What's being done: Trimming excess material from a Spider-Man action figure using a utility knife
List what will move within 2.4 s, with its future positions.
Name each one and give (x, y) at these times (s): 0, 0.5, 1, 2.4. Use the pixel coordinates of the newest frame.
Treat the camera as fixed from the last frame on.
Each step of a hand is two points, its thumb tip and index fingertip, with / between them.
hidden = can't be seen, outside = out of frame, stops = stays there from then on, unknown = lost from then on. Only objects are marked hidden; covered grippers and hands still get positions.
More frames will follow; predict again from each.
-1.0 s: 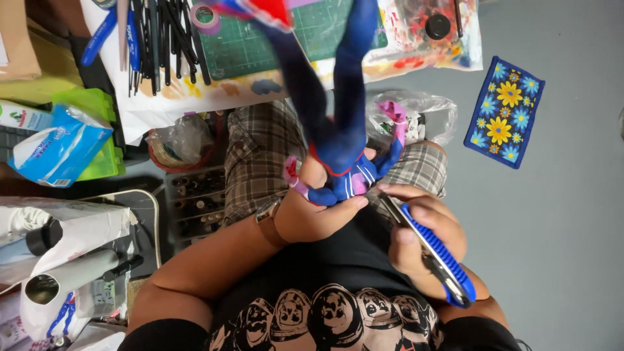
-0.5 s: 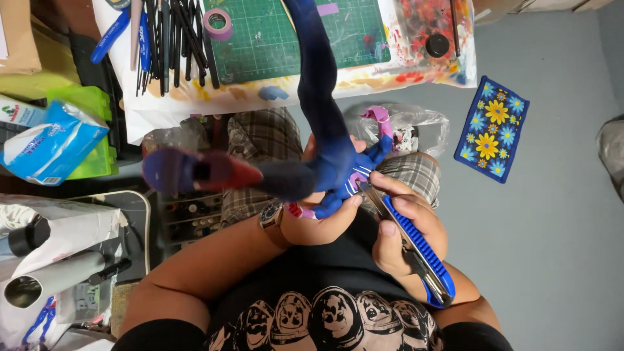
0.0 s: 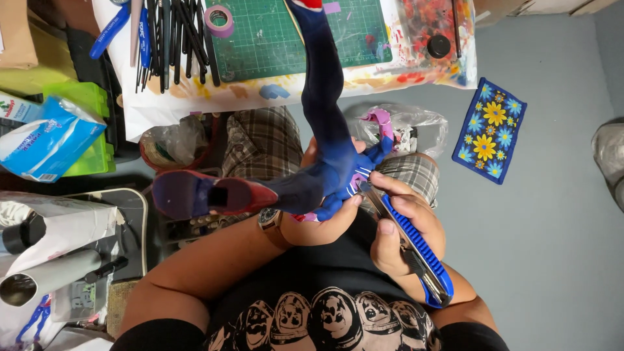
blue and red Spider-Man figure: (331, 168) (335, 168) (339, 162) (334, 150)
left hand: (373, 195)/(352, 139) (383, 199)/(361, 145) (385, 202)/(362, 148) (360, 195)/(349, 132)

